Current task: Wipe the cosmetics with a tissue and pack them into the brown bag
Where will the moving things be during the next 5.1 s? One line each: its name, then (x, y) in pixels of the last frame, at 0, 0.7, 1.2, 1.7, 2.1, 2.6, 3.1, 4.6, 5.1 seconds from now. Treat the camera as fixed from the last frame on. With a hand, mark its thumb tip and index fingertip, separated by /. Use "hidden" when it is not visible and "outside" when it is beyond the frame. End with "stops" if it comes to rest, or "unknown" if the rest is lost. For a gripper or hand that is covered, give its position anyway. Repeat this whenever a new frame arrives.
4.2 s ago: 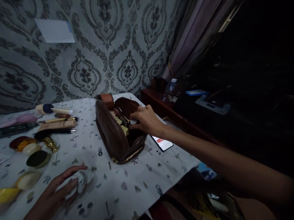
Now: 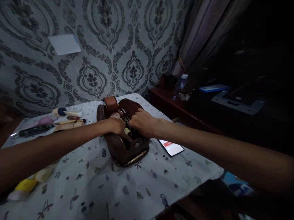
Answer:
white tissue: hidden hidden hidden (109, 118) (88, 136) (92, 157) (98, 168) (85, 174) (73, 177)
left hand: (130, 140)/(122, 134) (127, 140)/(123, 133) (128, 133)/(124, 127) (115, 111)/(111, 114) (96, 133)/(93, 138) (96, 152)/(95, 155) (102, 163)/(102, 168) (83, 173)/(85, 174) (72, 173)/(75, 175)
right hand: (137, 127)/(134, 127) (136, 128)/(134, 128) (138, 133)/(137, 133) (138, 130)/(136, 132) (135, 125)/(136, 129) (128, 131)/(126, 131) (123, 132)/(125, 132) (143, 147)/(145, 151) (96, 178)/(82, 184)

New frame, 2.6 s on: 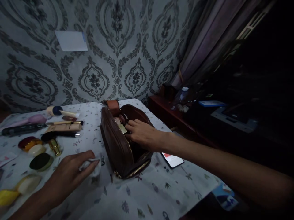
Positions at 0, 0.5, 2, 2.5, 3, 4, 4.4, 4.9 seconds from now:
white tissue: (92, 166) (96, 179) (80, 185) (67, 190) outside (36, 190) (8, 198) outside
beige foundation bottle with black cap: hidden outside outside outside outside (59, 192) (55, 180) (59, 179)
small jar with yellow lid: (6, 198) (6, 198) (6, 198) (6, 198) (6, 198) (6, 198) (6, 198) (12, 186)
left hand: (98, 161)/(95, 164) (102, 174)/(100, 179) (79, 184)/(79, 184) (67, 186)/(69, 187) outside (36, 200)/(44, 174) (11, 208)/(18, 198) (3, 186)/outside
right hand: (132, 139)/(129, 138) (126, 139)/(127, 139) (149, 159)/(151, 163) (102, 197)/(84, 204) (37, 217)/(34, 215) outside/(40, 183) (41, 206)/(50, 185) (42, 201)/(52, 185)

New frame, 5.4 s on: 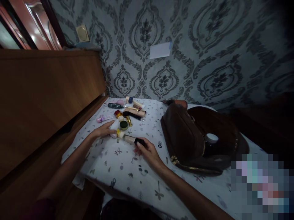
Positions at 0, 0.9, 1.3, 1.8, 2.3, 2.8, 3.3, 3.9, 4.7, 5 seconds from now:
white tissue: (111, 127) (115, 130) (120, 127) (116, 120) (135, 131) (130, 136) (127, 140) (138, 145) (136, 135) (135, 136)
beige foundation bottle with black cap: (134, 141) (134, 140) (138, 139) (140, 139) (140, 141) (140, 141) (138, 139) (145, 141) (145, 144) (145, 142)
small cream-colored jar: (121, 135) (120, 135) (119, 131) (117, 127) stops
right hand: (136, 142)/(135, 139) (136, 145)/(134, 138) (141, 141)/(139, 137) (143, 140)/(144, 137) (141, 144)/(144, 136) (140, 145)/(144, 140) (140, 143)/(144, 136) (144, 139)/(142, 137) (142, 141)/(138, 137) (138, 147)/(140, 137)

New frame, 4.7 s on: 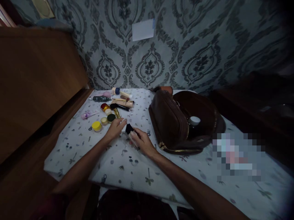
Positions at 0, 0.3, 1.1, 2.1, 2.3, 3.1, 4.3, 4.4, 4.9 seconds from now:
white tissue: (124, 128) (123, 128) (121, 130) (120, 128) (120, 128) (119, 123) (121, 123) (120, 123) (127, 126)
beige foundation bottle with black cap: (133, 136) (132, 133) (129, 137) (127, 142) (127, 141) (127, 138) (133, 135) (132, 135) (136, 131)
left hand: (128, 119)/(124, 127) (127, 119)/(126, 126) (127, 121)/(127, 124) (125, 121)/(126, 125) (126, 121)/(126, 126) (122, 120)/(121, 119) (124, 122)/(124, 123) (123, 121)/(123, 123) (129, 128)/(130, 118)
right hand: (130, 132)/(126, 129) (127, 139)/(128, 129) (128, 143)/(125, 131) (125, 144)/(122, 133) (125, 143)/(122, 132) (125, 141)/(124, 128) (132, 132)/(130, 130) (132, 131)/(130, 131) (136, 126)/(136, 127)

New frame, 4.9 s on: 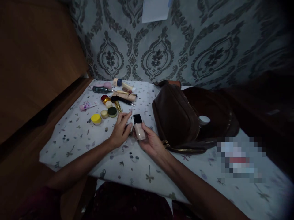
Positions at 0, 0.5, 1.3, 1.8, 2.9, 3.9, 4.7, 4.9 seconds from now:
white tissue: (130, 122) (143, 132) (130, 125) (143, 132) (133, 127) (143, 137) (126, 120) (127, 122)
beige foundation bottle with black cap: (139, 127) (142, 124) (140, 130) (143, 125) (143, 121) (139, 121) (135, 126) (135, 127)
left hand: (132, 123)/(134, 112) (136, 134)/(149, 128) (130, 122)/(136, 116) (137, 134)/(147, 129) (130, 125)/(136, 123) (137, 136)/(147, 136) (125, 118)/(129, 114) (124, 117)/(130, 114)
right hand: (139, 122)/(139, 123) (142, 121)/(143, 122) (138, 123)/(137, 123) (144, 120)/(139, 120) (140, 124)/(143, 116) (143, 121)/(142, 114) (133, 132)/(137, 114) (131, 135)/(132, 119)

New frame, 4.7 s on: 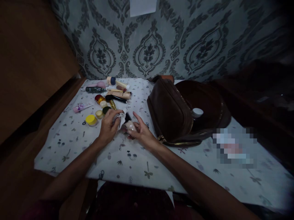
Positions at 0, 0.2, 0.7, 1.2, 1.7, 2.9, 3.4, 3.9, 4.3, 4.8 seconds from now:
white tissue: (120, 119) (121, 120) (128, 122) (136, 133) (138, 133) (143, 133) (123, 119) (118, 122) (118, 124) (118, 125)
beige foundation bottle with black cap: (130, 124) (130, 125) (128, 126) (132, 120) (137, 120) (141, 118) (132, 126) (130, 129) stops
left hand: (119, 117)/(124, 112) (118, 116)/(124, 113) (123, 123)/(131, 120) (136, 137)/(140, 136) (135, 136)/(139, 137) (140, 142)/(142, 142) (120, 119)/(124, 119) (123, 119)/(128, 116) (125, 118)/(127, 119) (125, 116)/(125, 120)
right hand: (128, 130)/(131, 112) (127, 134)/(127, 117) (132, 125)/(129, 122) (135, 119)/(135, 117) (138, 118)/(134, 119) (140, 116)/(137, 118) (132, 123)/(130, 123) (130, 124)/(126, 127) (130, 126)/(126, 128) (131, 126)/(126, 130)

